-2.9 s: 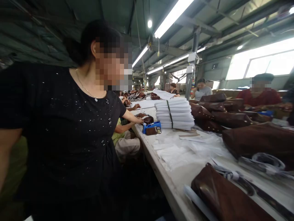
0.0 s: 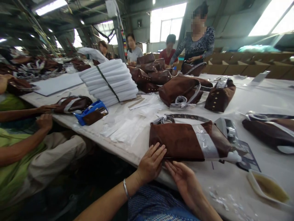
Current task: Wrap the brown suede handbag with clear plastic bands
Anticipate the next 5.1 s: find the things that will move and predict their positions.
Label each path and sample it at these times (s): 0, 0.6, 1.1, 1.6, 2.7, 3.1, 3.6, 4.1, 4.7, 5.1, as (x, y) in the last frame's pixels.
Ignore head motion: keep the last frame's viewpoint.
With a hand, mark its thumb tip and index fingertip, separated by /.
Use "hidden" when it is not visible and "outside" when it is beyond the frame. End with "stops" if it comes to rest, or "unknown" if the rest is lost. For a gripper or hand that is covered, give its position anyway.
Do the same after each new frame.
brown suede handbag: (188, 141) (196, 128) (196, 127) (214, 127) (193, 115) (187, 138) (188, 152) (188, 154) (186, 153) (189, 151)
clear plastic band: hidden hidden hidden hidden (188, 143) (177, 130) (170, 121) (169, 123) (165, 121) (163, 119)
left hand: (161, 160)/(166, 150) (170, 142)/(172, 133) (174, 138)/(176, 130) (178, 138)/(181, 127) (174, 132)/(179, 124) (175, 156)/(179, 150) (167, 168)/(172, 167) (166, 167)/(171, 168) (170, 166)/(173, 168) (168, 164)/(173, 163)
right hand: (176, 164)/(176, 166) (172, 166)/(168, 159) (141, 131)/(142, 126) (169, 145)/(166, 143) (166, 164)/(171, 150) (184, 178)/(175, 170) (178, 129)/(175, 120) (182, 133)/(174, 127) (164, 115)/(161, 114) (159, 116)/(158, 112)

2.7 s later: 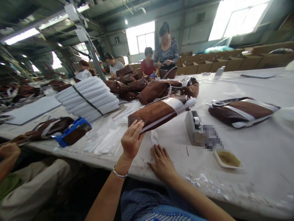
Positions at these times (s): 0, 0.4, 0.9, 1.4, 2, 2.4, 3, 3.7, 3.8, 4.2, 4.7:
brown suede handbag: (158, 114) (161, 133) (162, 145) (160, 145) (157, 145) (159, 143) (161, 138) stops
clear plastic band: (154, 138) (150, 129) (148, 123) (147, 124) (140, 124) (136, 123) (138, 138) (144, 143) stops
left hand: (143, 131)/(144, 123) (152, 153)/(154, 146) (145, 165)/(150, 164) (145, 165)/(150, 164) (146, 163)/(150, 163) (145, 162)/(150, 159) (145, 162)/(150, 157) (148, 159)/(148, 150) (147, 158)/(148, 151) (148, 159)/(146, 148) (149, 159)/(144, 146)
right hand: (148, 163)/(152, 149) (159, 170)/(151, 165) (156, 128)/(153, 121) (160, 131)/(153, 127) (140, 118)/(138, 118) (134, 120)/(133, 117) (147, 150)/(141, 151) (158, 153)/(151, 151) (158, 152)/(153, 145) (161, 152)/(152, 145) (154, 152)/(147, 145)

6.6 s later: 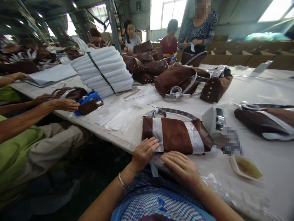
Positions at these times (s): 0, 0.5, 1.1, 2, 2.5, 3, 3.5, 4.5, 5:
brown suede handbag: (175, 136) (175, 133) (174, 130) (174, 131) (175, 133) stops
left hand: (155, 150)/(159, 145) (154, 149)/(158, 141) (156, 147)/(157, 137) (152, 149)/(158, 143) (149, 150)/(157, 145) (153, 151)/(155, 136) (150, 149)/(157, 146) (150, 150)/(158, 146) (156, 147)/(157, 141)
right hand: (164, 166)/(160, 159) (161, 157)/(158, 157) (161, 144)/(156, 143) (164, 152)/(159, 150) (159, 177)/(155, 163) (156, 165)/(151, 163) (158, 165)/(153, 164) (164, 158)/(158, 156) (166, 156)/(161, 154)

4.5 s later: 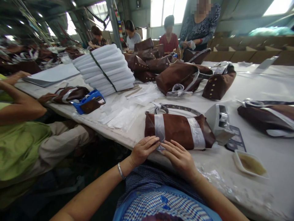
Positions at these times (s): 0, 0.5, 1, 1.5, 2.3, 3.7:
left hand: (153, 147)/(161, 143) (159, 144)/(160, 138) (159, 145)/(160, 140) (158, 145)/(159, 138) (154, 146)/(159, 141) (156, 142)/(160, 137)
right hand: (167, 154)/(161, 152) (169, 152)/(164, 151) (168, 160)/(162, 161) (166, 143)/(161, 142) (160, 134)/(163, 134) (229, 122)/(222, 128)

